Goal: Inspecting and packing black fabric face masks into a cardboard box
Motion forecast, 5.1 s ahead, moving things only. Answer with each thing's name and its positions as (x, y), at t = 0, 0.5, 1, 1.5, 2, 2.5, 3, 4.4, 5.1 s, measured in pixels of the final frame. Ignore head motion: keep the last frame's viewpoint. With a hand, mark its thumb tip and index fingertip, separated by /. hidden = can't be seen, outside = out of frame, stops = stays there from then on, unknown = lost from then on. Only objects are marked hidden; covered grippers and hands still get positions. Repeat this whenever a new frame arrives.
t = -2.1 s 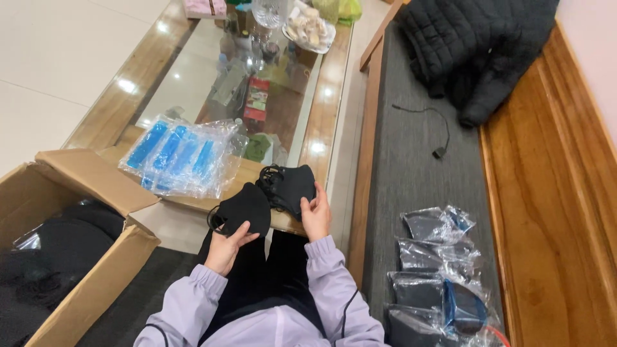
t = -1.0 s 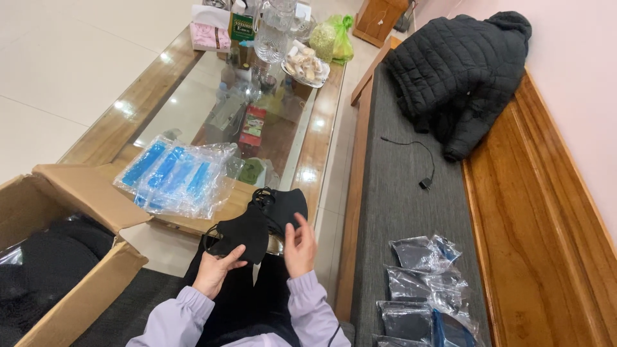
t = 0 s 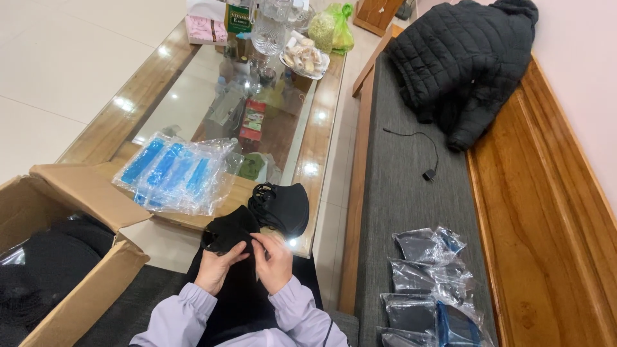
black face mask: (234, 228) (261, 219) (288, 206) (287, 206) (287, 205) (287, 205) (287, 205) hidden hidden
black face mask: hidden (230, 226) (233, 228) (233, 230) (232, 229) (239, 231) (234, 228) (288, 207) hidden
left hand: (243, 245)/(236, 231) (240, 241)/(236, 238) (239, 242)/(237, 240) (240, 242)/(237, 239) (234, 238)/(234, 240) (238, 240)/(237, 245) (233, 234)/(231, 247) (242, 242)/(244, 235) (268, 221)/(268, 189)
right hand: (255, 241)/(253, 235) (277, 227)/(280, 221) (301, 219)/(308, 211) (297, 222)/(306, 208) (296, 221)/(305, 207) (295, 222)/(303, 210) (248, 246)/(250, 238) (291, 220)/(318, 206) (279, 231)/(297, 214)

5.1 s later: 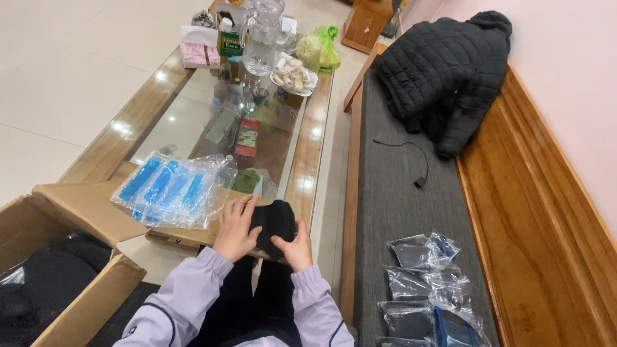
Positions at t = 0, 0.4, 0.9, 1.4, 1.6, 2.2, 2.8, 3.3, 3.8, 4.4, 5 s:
stack of black face masks: (272, 225) (273, 222) (275, 225) (274, 229) (275, 230) (275, 228) (277, 229) (277, 229) (278, 229) (278, 230) (261, 235)
left hand: (259, 228)/(259, 197) (264, 230)/(268, 208) (268, 237)/(276, 204) (266, 237)/(276, 219) (264, 239)/(276, 219) (262, 235)/(276, 213) (263, 238)/(280, 213) (257, 237)/(281, 213) (259, 238)/(284, 212) (261, 235)/(282, 212) (261, 226)/(256, 209)
right hand: (271, 238)/(288, 221) (271, 237)/(298, 206) (275, 236)/(287, 218) (281, 240)/(287, 221) (282, 241)/(287, 221) (280, 240)/(287, 218) (280, 240)/(286, 218) (280, 241)/(285, 221) (280, 242)/(285, 220) (280, 241)/(286, 222) (269, 236)/(271, 224)

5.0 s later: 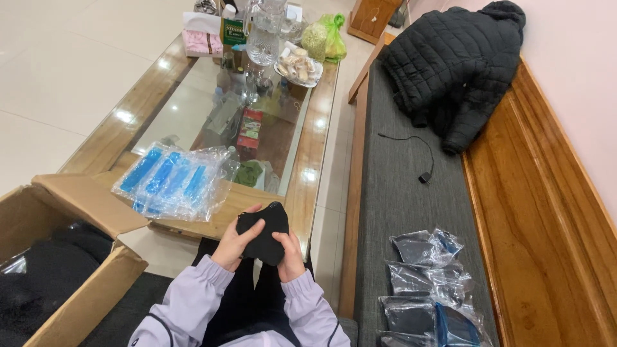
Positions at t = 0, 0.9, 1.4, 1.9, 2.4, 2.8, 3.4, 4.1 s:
stack of black face masks: (264, 231) (279, 224) (278, 224) (278, 225) (283, 237) (279, 238) (285, 235) (279, 235)
clear plastic bag with blue strip: hidden (187, 181) (191, 182) (182, 167) (249, 201) (248, 198) (257, 205) (271, 223)
left hand: (265, 222)/(260, 204) (211, 207)/(201, 184) (195, 202)/(190, 194) (183, 187)/(184, 185) (256, 228)/(256, 227) (260, 233)/(260, 231) (267, 253)/(283, 242) (268, 249)/(253, 223)
right hand: (273, 232)/(275, 219) (280, 228)/(286, 221) (279, 229)/(286, 221) (279, 229)/(287, 222) (284, 241)/(302, 224) (274, 243)/(283, 231) (283, 231)/(289, 224) (288, 223)/(289, 231)

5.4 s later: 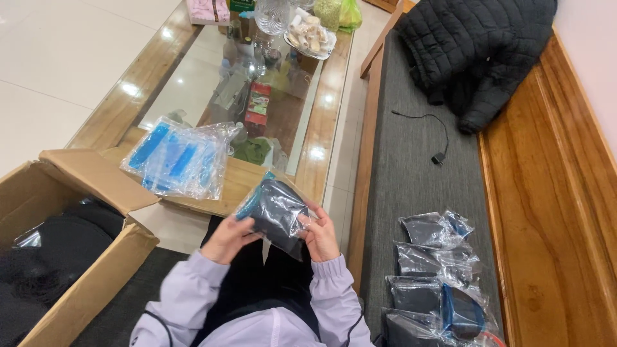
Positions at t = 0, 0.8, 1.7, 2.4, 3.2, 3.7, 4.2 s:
stack of black face masks: (279, 213) (266, 214) (278, 209) (290, 211) (394, 271) (479, 279) (467, 272)
clear plastic bag with blue strip: (277, 210) (268, 210) (278, 209) (290, 211) (394, 271) (482, 280) (467, 272)
left hand: (255, 219)/(258, 208) (266, 226)/(257, 201) (275, 211)/(274, 191) (273, 214)/(264, 187) (254, 231)/(257, 225) (254, 232)/(256, 227) (256, 236)/(261, 231)
right hand: (299, 217)/(304, 202) (272, 226)/(289, 203) (286, 219)/(295, 200) (297, 218)/(306, 207) (390, 276)/(399, 281) (477, 285)/(480, 301) (481, 286)/(508, 303)

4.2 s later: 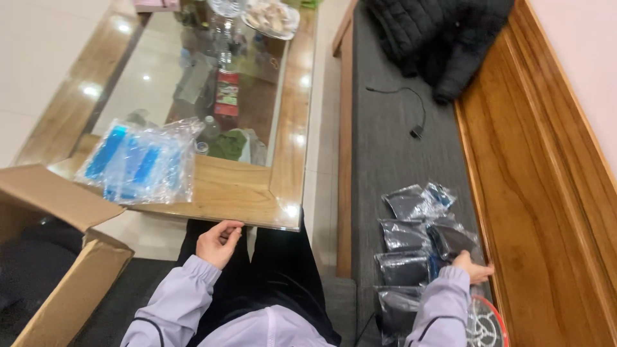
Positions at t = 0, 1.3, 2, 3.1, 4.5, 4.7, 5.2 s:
bunch of black face masks: hidden hidden hidden (40, 263) (156, 214) (248, 206) (254, 193)
left hand: (238, 230)/(242, 225) (63, 276)/(37, 252) outside (50, 256)/outside (160, 220)/(155, 208) (249, 211)/(253, 191) (243, 202)/(250, 177)
right hand: (465, 250)/(492, 262) (283, 202)/(301, 185) (286, 202)/(303, 184) (285, 202)/(303, 185) (255, 217)/(273, 182) (248, 213)/(257, 181) (259, 202)/(267, 180)

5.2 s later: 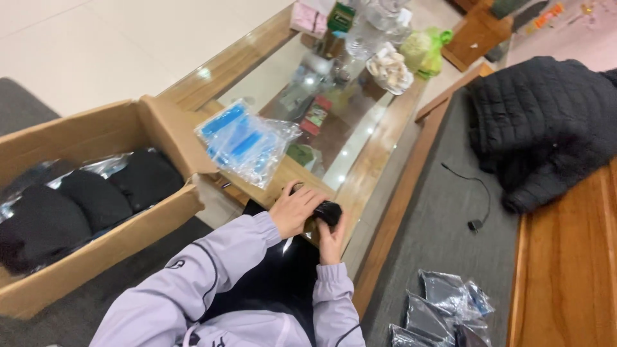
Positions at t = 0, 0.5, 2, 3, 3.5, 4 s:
bunch of black face masks: (320, 209) (310, 204) (275, 210) stops
black face mask: hidden hidden (299, 204) (336, 215) stops
left hand: (310, 213)/(327, 194) (310, 233)/(303, 218) (288, 230)/(282, 214) (288, 229)/(279, 212) (290, 230)/(278, 214) (287, 230)/(283, 216)
right hand: (317, 219)/(333, 204) (316, 216)/(330, 206) (303, 225)/(306, 220) (323, 228)/(335, 215) (311, 227)/(326, 210) (302, 230)/(307, 218)

